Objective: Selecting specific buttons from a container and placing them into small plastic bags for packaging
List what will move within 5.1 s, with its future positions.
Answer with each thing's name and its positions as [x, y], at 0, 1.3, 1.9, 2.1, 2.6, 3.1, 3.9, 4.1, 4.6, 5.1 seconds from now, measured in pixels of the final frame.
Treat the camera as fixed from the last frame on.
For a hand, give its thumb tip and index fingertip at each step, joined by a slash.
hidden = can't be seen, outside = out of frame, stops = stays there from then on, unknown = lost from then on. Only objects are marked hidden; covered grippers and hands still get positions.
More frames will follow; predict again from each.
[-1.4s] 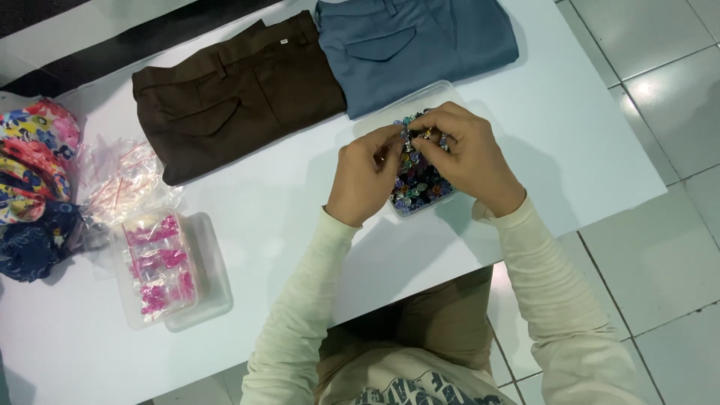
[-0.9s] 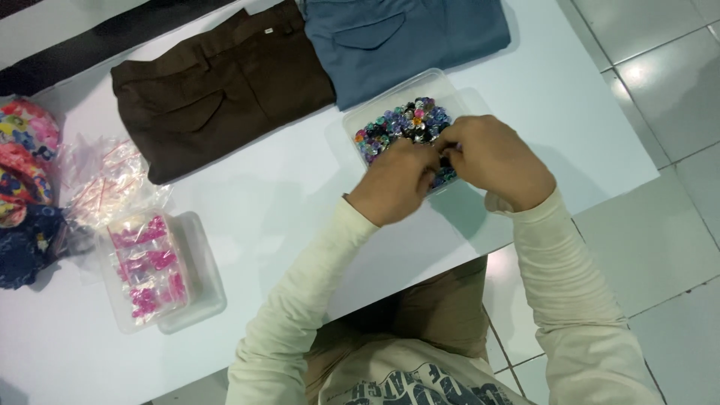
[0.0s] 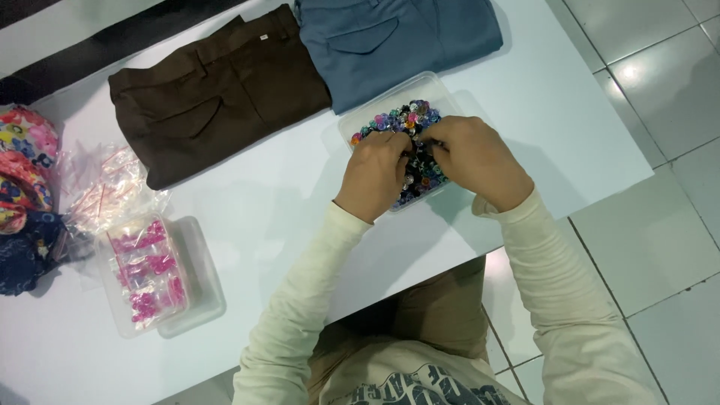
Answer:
dark round button: hidden hidden hidden [328, 160] [249, 180] [249, 168] [255, 166] [256, 166] [257, 170] [257, 175]
dark round button: hidden hidden hidden [365, 161] [257, 187] [259, 174] [261, 164] [261, 162] [262, 166] [264, 167]
left hand: [400, 157]/[406, 150] [371, 167]/[374, 155] [359, 156]/[361, 145] [332, 164]/[332, 156] [259, 184]/[250, 174] [255, 174]/[247, 162] [254, 172]/[257, 166] [257, 170]/[255, 164] [257, 178]/[259, 167] [255, 187]/[249, 161]
right hand: [432, 145]/[427, 146] [415, 165]/[407, 156] [397, 151]/[389, 142] [362, 168]/[361, 165] [258, 191]/[250, 188] [253, 180]/[248, 169] [254, 162]/[249, 156] [261, 166]/[251, 153] [264, 171]/[259, 166] [268, 173]/[261, 166]

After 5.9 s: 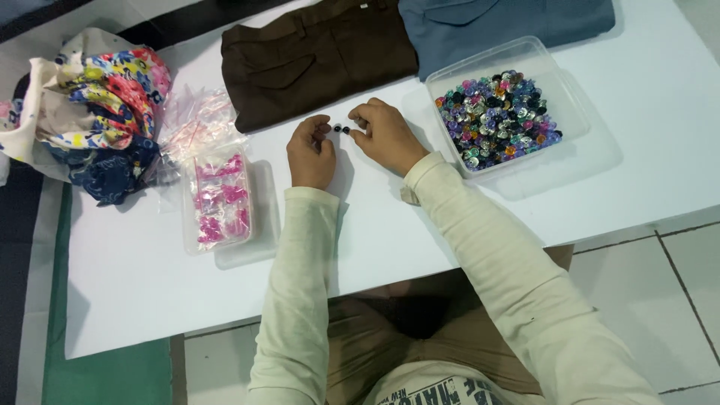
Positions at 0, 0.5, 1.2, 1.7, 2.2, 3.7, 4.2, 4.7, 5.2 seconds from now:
dark round button: hidden hidden hidden hidden hidden [473, 89] [458, 84] [328, 141] [334, 142]
dark round button: hidden hidden hidden hidden hidden hidden [482, 83] [399, 117] [340, 141]
left hand: [324, 143]/[329, 120] [326, 163]/[318, 132] [479, 167]/[490, 143] [488, 115]/[489, 118] [480, 123]/[499, 99] [473, 100]/[479, 86] [457, 90]/[461, 78] [328, 149]/[326, 139] [332, 150]/[333, 140]
right hand: [355, 134]/[351, 120] [365, 169]/[367, 136] [546, 158]/[552, 125] [540, 173]/[558, 130] [561, 166]/[564, 131] [507, 104]/[494, 97] [486, 87]/[478, 80] [342, 138]/[333, 134] [343, 140]/[338, 137]

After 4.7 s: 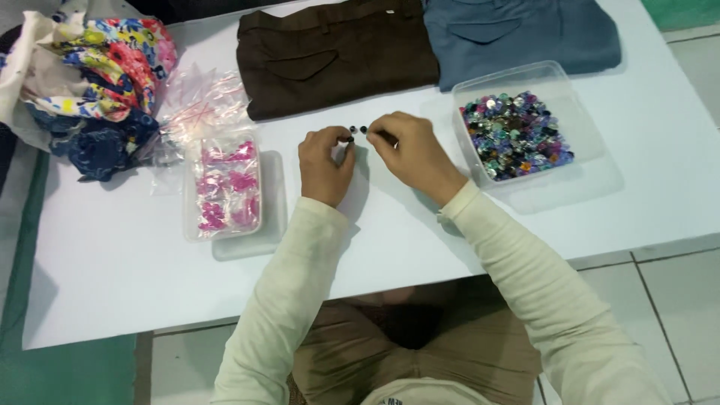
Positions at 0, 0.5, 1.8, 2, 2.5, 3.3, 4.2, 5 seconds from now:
dark round button: [427, 123] [360, 141] stops
left hand: [349, 147]/[350, 136] [351, 150]/[354, 139] [356, 149]/[349, 140] [342, 152]/[342, 136] [343, 178]/[322, 145] [455, 117]/[457, 118] [487, 129]/[497, 134] [489, 129]/[486, 134]
right hand: [372, 136]/[364, 131] [366, 140]/[360, 136] [371, 143]/[366, 133] [374, 147]/[370, 135] [382, 188]/[383, 165] [522, 156]/[520, 181] [549, 151]/[530, 144] [563, 149]/[547, 130]

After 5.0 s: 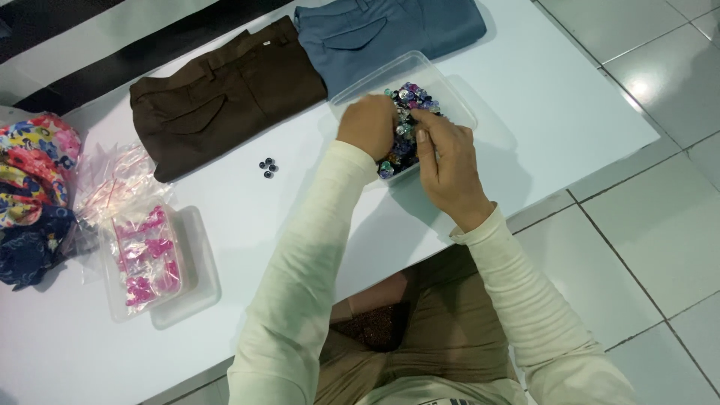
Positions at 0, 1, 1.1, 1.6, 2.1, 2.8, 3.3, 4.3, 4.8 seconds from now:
dark round button: hidden hidden hidden hidden hidden hidden hidden [396, 90] [285, 176]
dark round button: hidden hidden hidden hidden hidden hidden hidden [406, 90] [296, 174]
left hand: [384, 121]/[384, 126] [376, 123]/[388, 110] [369, 119]/[380, 105] [363, 115]/[367, 97] [367, 119]/[374, 115] [379, 130]/[384, 131] [398, 143]/[400, 142] [393, 99]/[398, 94] [287, 187]/[284, 168]
right hand: [425, 128]/[410, 114] [384, 154]/[383, 148] [369, 160]/[371, 152] [410, 108]/[405, 103] [419, 133]/[412, 133] [402, 108]/[393, 99] [439, 99]/[441, 105] [409, 93]/[402, 83] [296, 181]/[286, 169]

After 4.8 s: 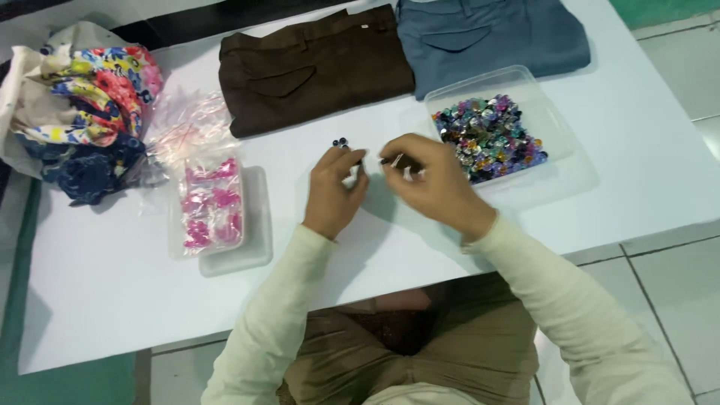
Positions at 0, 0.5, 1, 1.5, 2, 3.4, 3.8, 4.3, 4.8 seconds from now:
dark round button: [362, 161] [335, 163] stops
dark round button: [381, 161] [345, 156] [344, 154] [342, 155] stops
left hand: [361, 171]/[365, 153] [338, 167]/[333, 159] [334, 165]/[332, 160] [332, 165]/[326, 157] [331, 184]/[328, 179] [479, 138]/[491, 137] [445, 136]/[457, 131] [459, 143]/[461, 148] [438, 121]/[456, 116]
right hand: [384, 168]/[379, 154] [351, 157]/[345, 154] [352, 155]/[347, 151] [353, 156]/[348, 153] [358, 173]/[359, 173] [574, 162]/[573, 148] [509, 133]/[500, 120] [486, 129]/[481, 119] [488, 116]/[480, 109]

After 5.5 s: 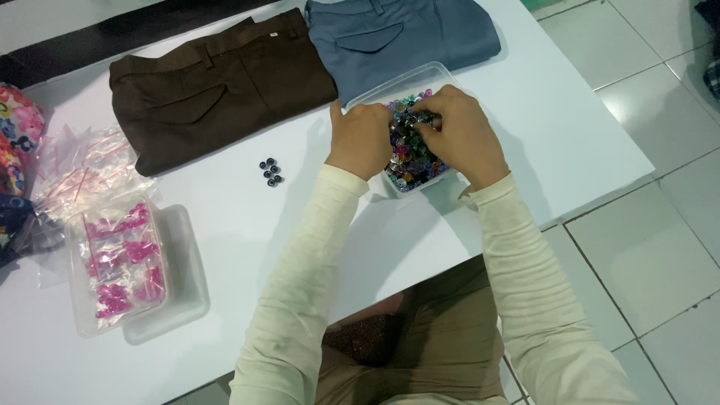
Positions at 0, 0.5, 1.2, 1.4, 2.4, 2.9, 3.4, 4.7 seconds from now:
left hand: [375, 137]/[383, 141] [369, 131]/[382, 125] [359, 130]/[371, 123] [367, 140]/[372, 132] [389, 120]/[405, 114] [385, 136]/[392, 120] [392, 130]/[400, 136] [413, 115]/[423, 113]
right hand: [420, 125]/[414, 110] [428, 124]/[421, 120] [415, 126]/[409, 121] [421, 119]/[415, 109] [430, 133]/[422, 130] [435, 134]/[407, 103] [469, 93]/[452, 69] [448, 118]/[433, 107]

